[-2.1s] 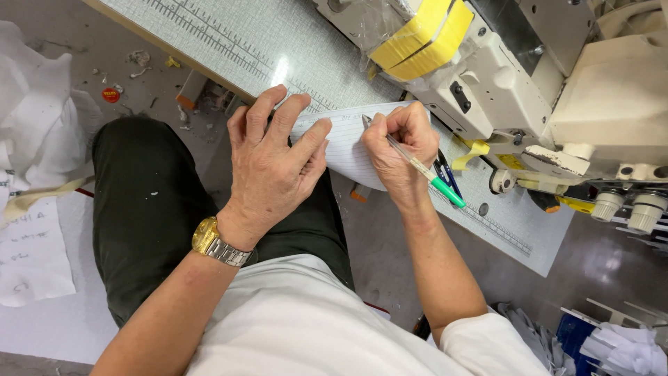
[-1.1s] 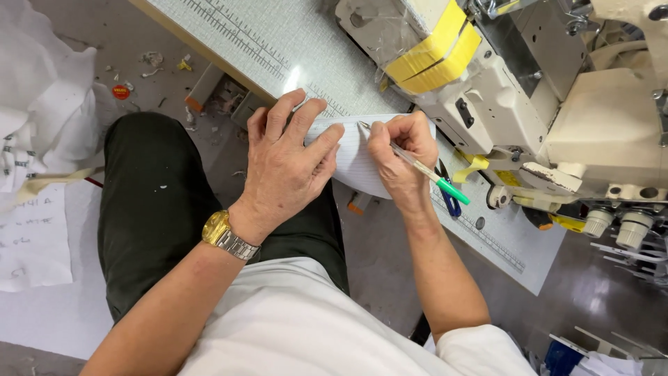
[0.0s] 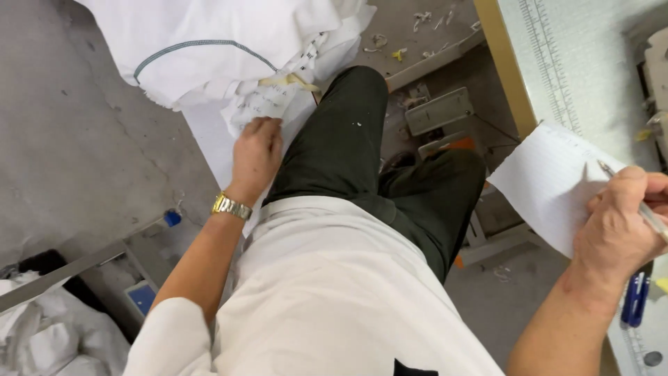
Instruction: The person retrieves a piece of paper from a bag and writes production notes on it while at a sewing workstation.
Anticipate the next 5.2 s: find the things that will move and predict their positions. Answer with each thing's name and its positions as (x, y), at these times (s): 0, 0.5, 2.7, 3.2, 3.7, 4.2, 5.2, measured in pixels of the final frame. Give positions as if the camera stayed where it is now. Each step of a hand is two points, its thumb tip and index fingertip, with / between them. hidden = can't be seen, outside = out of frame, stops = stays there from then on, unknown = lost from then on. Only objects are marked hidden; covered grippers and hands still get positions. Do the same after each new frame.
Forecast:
clear pen with green cap: (647, 213) (608, 168) (665, 253) (667, 246) (647, 215) (631, 210) (627, 211)
lined sheet of paper: (564, 190) (554, 179) (572, 202) (595, 209) (603, 195) (611, 193) (613, 192)
white handwritten paper tag: (257, 109) (271, 108) hidden (265, 113) stops
left hand: (279, 138)/(283, 127) (283, 142)/(280, 117) (276, 121)/(277, 114) (568, 167)/(586, 138) (567, 156)/(578, 138) (567, 151)/(582, 133) (567, 150)/(581, 132)
right hand: (632, 177)/(625, 194) (623, 184)/(647, 187) (635, 181)/(635, 202) (638, 179)/(640, 201) (618, 152)/(627, 180) (600, 150)/(612, 174) (599, 150)/(609, 176)

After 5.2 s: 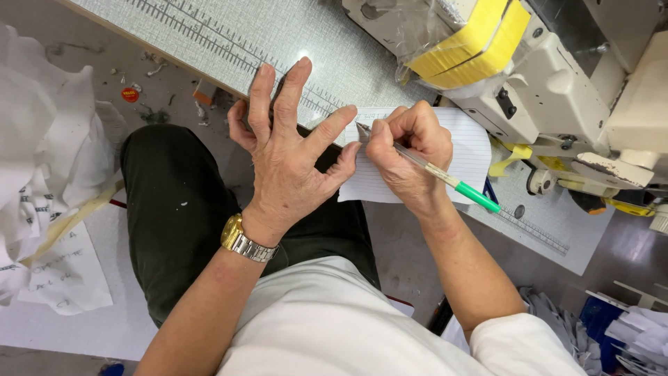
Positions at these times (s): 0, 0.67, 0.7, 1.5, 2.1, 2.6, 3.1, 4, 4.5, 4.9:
clear pen with green cap: (429, 167) (432, 170) (432, 171) (439, 165) (436, 168) (437, 170) (469, 162) (446, 182) stops
lined sheet of paper: (410, 156) (412, 156) (412, 156) (409, 156) (404, 158) (406, 157) (396, 156) (411, 160) stops
left hand: (355, 137)/(353, 115) (354, 137)/(353, 115) (354, 137)/(353, 115) (354, 136)/(352, 115) (353, 137)/(349, 115) (355, 137)/(350, 115) (353, 145)/(347, 114) (369, 149)/(360, 133) (363, 146)/(360, 131) (362, 146)/(361, 131)
right hand: (377, 123)/(399, 143) (381, 123)/(404, 145) (381, 123)/(404, 145) (391, 122)/(411, 145) (389, 122)/(411, 145) (391, 123)/(410, 143) (423, 115)/(437, 141) (394, 137)/(414, 158) stops

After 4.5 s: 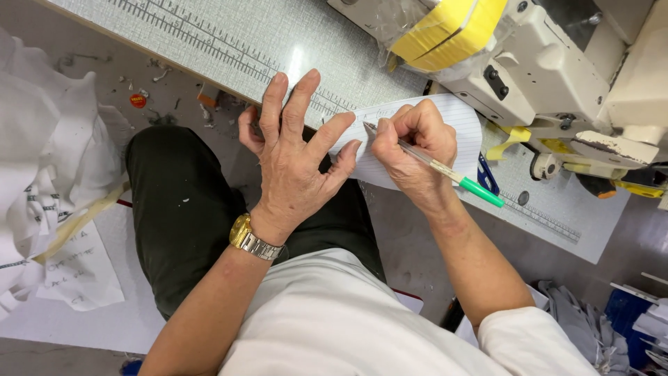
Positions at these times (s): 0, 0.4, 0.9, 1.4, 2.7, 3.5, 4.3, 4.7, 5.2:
clear pen with green cap: (433, 164) (435, 166) (438, 165) (447, 166) (444, 166) (443, 167) stops
right hand: (382, 123)/(403, 141) (384, 123)/(406, 142) (386, 123)/(408, 142) (395, 124)/(416, 144) (397, 122)/(415, 142) (400, 122)/(416, 141) (405, 123)/(419, 143) stops

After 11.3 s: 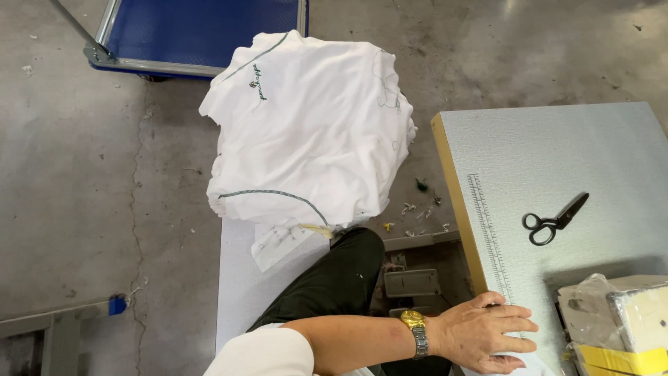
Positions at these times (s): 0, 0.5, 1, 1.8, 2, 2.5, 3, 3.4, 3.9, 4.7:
lined sheet of paper: (527, 367) outside outside outside outside stops
left hand: (519, 363)/(530, 349) (519, 366)/(529, 348) (517, 363)/(526, 344) (525, 368)/(545, 346) (525, 364)/(551, 351) (523, 370)/(534, 355) stops

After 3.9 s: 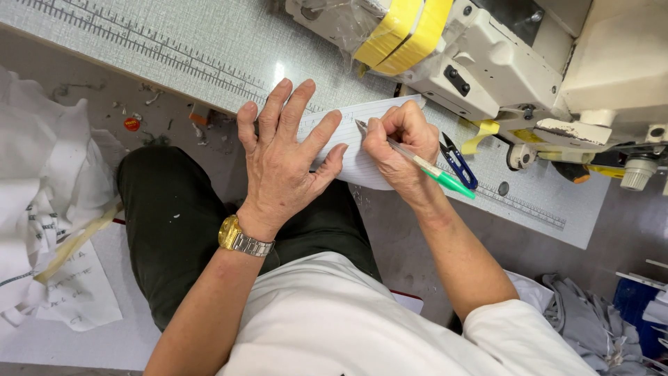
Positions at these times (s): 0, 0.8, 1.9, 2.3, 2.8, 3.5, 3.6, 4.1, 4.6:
clear pen with green cap: (415, 159) (419, 159) (423, 158) (435, 150) (422, 161) (417, 128) (416, 128) (416, 124) (422, 156)
lined sheet of paper: (359, 143) (362, 142) (361, 143) (364, 146) (364, 154) (372, 155) (372, 154) (370, 151) (362, 154)
left hand: (343, 141)/(337, 118) (343, 139)/(338, 118) (343, 140)/(337, 118) (345, 142)/(333, 122) (341, 146)/(328, 127) (340, 161)/(330, 137) (339, 161)/(328, 137) (335, 154)/(324, 132) (345, 147)/(326, 111)
right hand: (370, 124)/(392, 139) (376, 122)/(398, 140) (382, 119)/(398, 138) (394, 112)/(406, 130) (381, 124)/(392, 142) (396, 109)/(407, 118) (393, 108)/(406, 114) (397, 106)/(407, 110) (381, 118)/(389, 127)

